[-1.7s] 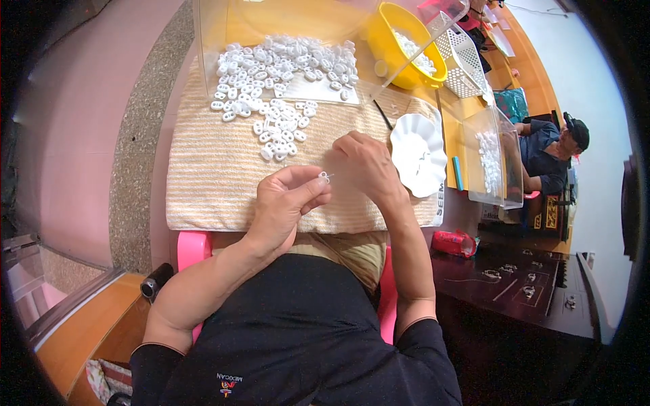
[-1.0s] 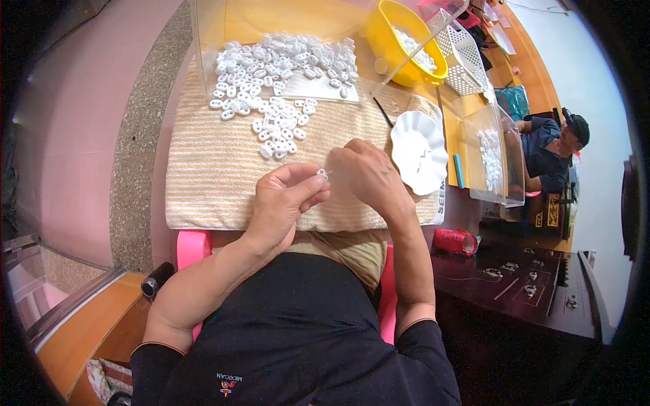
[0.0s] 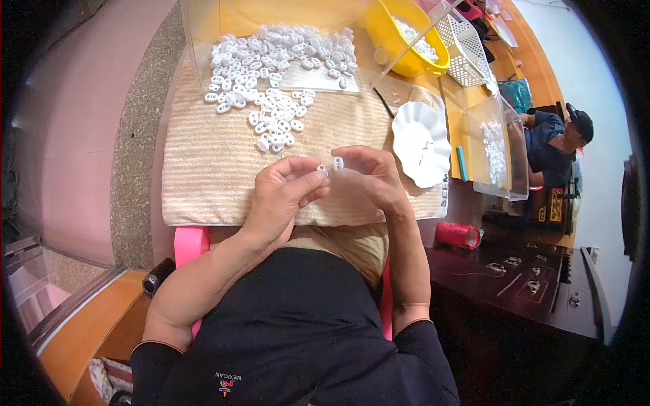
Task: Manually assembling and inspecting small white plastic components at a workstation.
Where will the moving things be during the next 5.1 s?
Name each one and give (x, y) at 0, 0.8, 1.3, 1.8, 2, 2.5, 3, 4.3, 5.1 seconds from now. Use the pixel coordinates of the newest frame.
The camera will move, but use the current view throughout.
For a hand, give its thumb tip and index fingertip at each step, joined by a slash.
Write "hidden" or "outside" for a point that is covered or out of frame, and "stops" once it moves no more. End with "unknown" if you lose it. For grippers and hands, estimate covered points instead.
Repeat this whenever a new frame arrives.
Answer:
small translucent plastic plunger: (322, 170) (322, 171) (323, 173) (325, 174) (326, 174) (328, 174) (335, 178) (359, 172) hidden
white two-hole cord lock housing: (338, 162) (337, 168) (334, 171) (333, 174) (333, 174) (335, 173) (341, 179) (362, 173) hidden
left hand: (320, 174)/(320, 167) (320, 175)/(322, 169) (322, 176)/(323, 171) (323, 178)/(325, 171) (323, 178)/(326, 172) (326, 177)/(325, 173) (330, 180)/(328, 174) (335, 185)/(333, 183) (334, 186)/(333, 182)
right hand: (339, 172)/(334, 155) (340, 178)/(332, 159) (339, 182)/(330, 163) (337, 181)/(328, 163) (337, 181)/(327, 164) (339, 182)/(329, 165) (343, 187)/(332, 167) (359, 180)/(360, 170) (441, 65)/(447, 60)

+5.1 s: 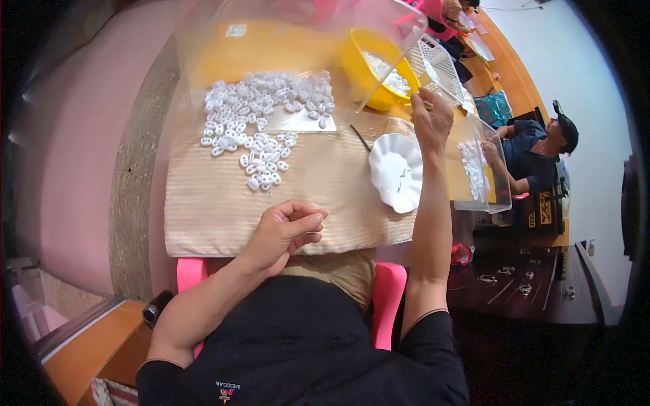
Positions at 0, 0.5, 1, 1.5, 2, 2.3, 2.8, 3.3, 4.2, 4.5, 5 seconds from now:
small translucent plastic plunger: hidden hidden hidden hidden (302, 193) (312, 205) (320, 216) stops
left hand: (318, 217)/(317, 214) (319, 217)/(318, 216) (319, 217)/(319, 215) (318, 215)/(318, 213) (300, 200)/(298, 194) (307, 209)/(306, 201) (316, 220)/(317, 209) stops
right hand: (412, 95)/(418, 90) (305, 160)/(302, 150) (300, 155)/(294, 146) (289, 153)/(291, 150) (311, 196)/(305, 188) (319, 208)/(313, 201) (385, 183)/(387, 173) (415, 168)/(411, 157) (372, 195)/(372, 192) (333, 212)/(330, 206) (326, 216)/(323, 212)

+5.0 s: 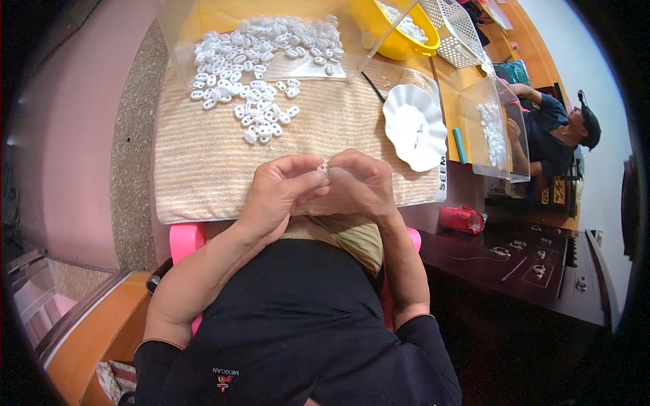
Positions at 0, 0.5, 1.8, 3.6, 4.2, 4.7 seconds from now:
small translucent plastic plunger: (323, 170) (323, 173) (322, 170) (318, 160) stops
white two-hole cord lock housing: (292, 112) (292, 112) (292, 112) hidden hidden (339, 140)
tiny metal spring: (328, 170) (327, 169) (327, 168) (324, 157) stops
left hand: (320, 173)/(321, 165) (322, 176)/(322, 167) (321, 174)/(323, 165) (312, 164)/(313, 152) stops
right hand: (333, 172)/(331, 168) (332, 174)/(330, 173) (334, 171)/(327, 168) (305, 120)/(305, 111) (336, 134)/(331, 120) (338, 148)/(338, 129)

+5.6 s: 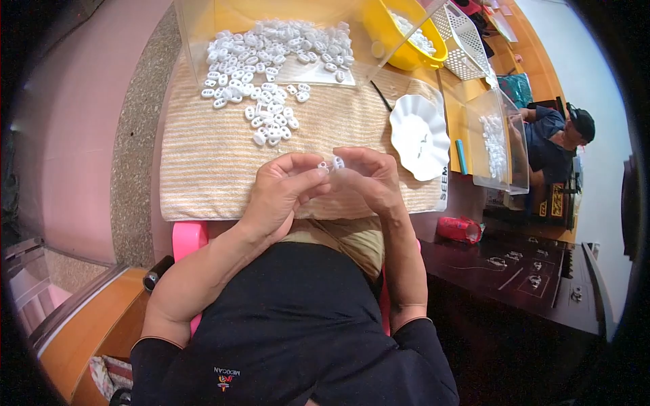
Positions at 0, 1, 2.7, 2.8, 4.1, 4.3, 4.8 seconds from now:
right hand: (337, 172)/(335, 151) (338, 171)/(333, 152) (358, 169)/(350, 159) (357, 168)/(351, 159) (340, 174)/(333, 158) stops

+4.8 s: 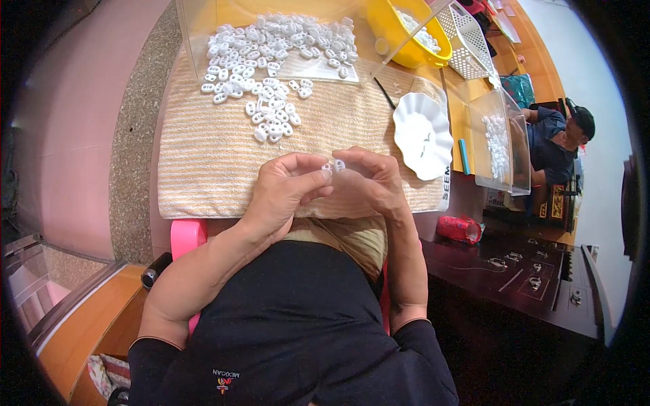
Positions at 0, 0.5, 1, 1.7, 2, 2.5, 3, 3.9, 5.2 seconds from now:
small translucent plastic plunger: (327, 168) (329, 169) (331, 170) (335, 173) (339, 175) (340, 182) (337, 177) (334, 179) (346, 203)
white two-hole cord lock housing: (339, 165) (336, 168) (337, 169) (341, 172) (344, 175) (345, 182) (342, 177) (335, 181) (346, 203)
left hand: (326, 171)/(325, 165) (327, 172)/(329, 165) (328, 171)/(332, 165) (331, 174)/(330, 168) (336, 177)/(334, 171) (338, 183)/(333, 184) (338, 181)/(333, 182) (331, 180)/(338, 169) (343, 204)/(342, 183)
right hand: (341, 173)/(334, 155) (339, 177)/(332, 158) (340, 176)/(333, 158) (343, 179)/(335, 161) (346, 181)/(337, 170) (344, 189)/(336, 175) (342, 189)/(334, 172) unknown

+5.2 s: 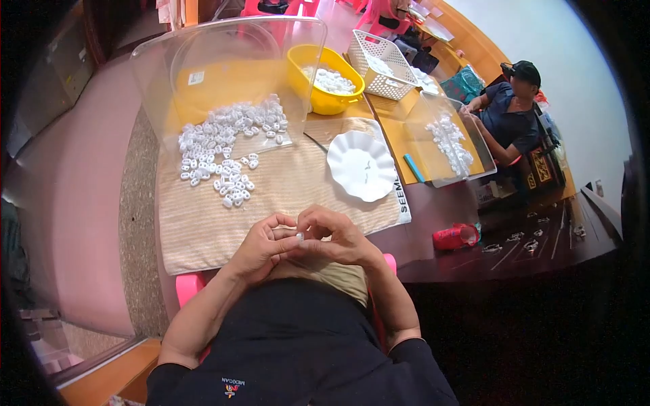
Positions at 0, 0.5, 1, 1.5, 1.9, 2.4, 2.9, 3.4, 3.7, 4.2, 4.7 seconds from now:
small translucent plastic plunger: (300, 236) (305, 229) (375, 152) (407, 113) hidden hidden hidden hidden hidden hidden hidden
white two-hole cord lock housing: (300, 236) (305, 229) (375, 152) (407, 113) hidden hidden hidden hidden hidden hidden hidden
small translucent plastic plunger: hidden hidden hidden hidden hidden hidden hidden hidden (261, 198) (280, 216) (283, 219)
left hand: (296, 238)/(295, 223) (297, 236)/(298, 230) (292, 230)/(294, 224) (291, 231)/(293, 226) (289, 226)/(290, 223) (292, 227)/(293, 224) (290, 225)/(291, 222) (285, 221)/(286, 216) (259, 205)/(262, 198) (273, 215)/(278, 214) (278, 218)/(280, 214)
right hand: (305, 243)/(304, 233) (310, 228)/(310, 218) (371, 161)/(377, 146) (397, 116)/(410, 107) (349, 94)/(355, 86) (272, 167)/(270, 159) (254, 165)/(254, 161) (255, 165)/(259, 162) (267, 199)/(270, 201) (305, 204)/(305, 202) (376, 171)/(375, 167)

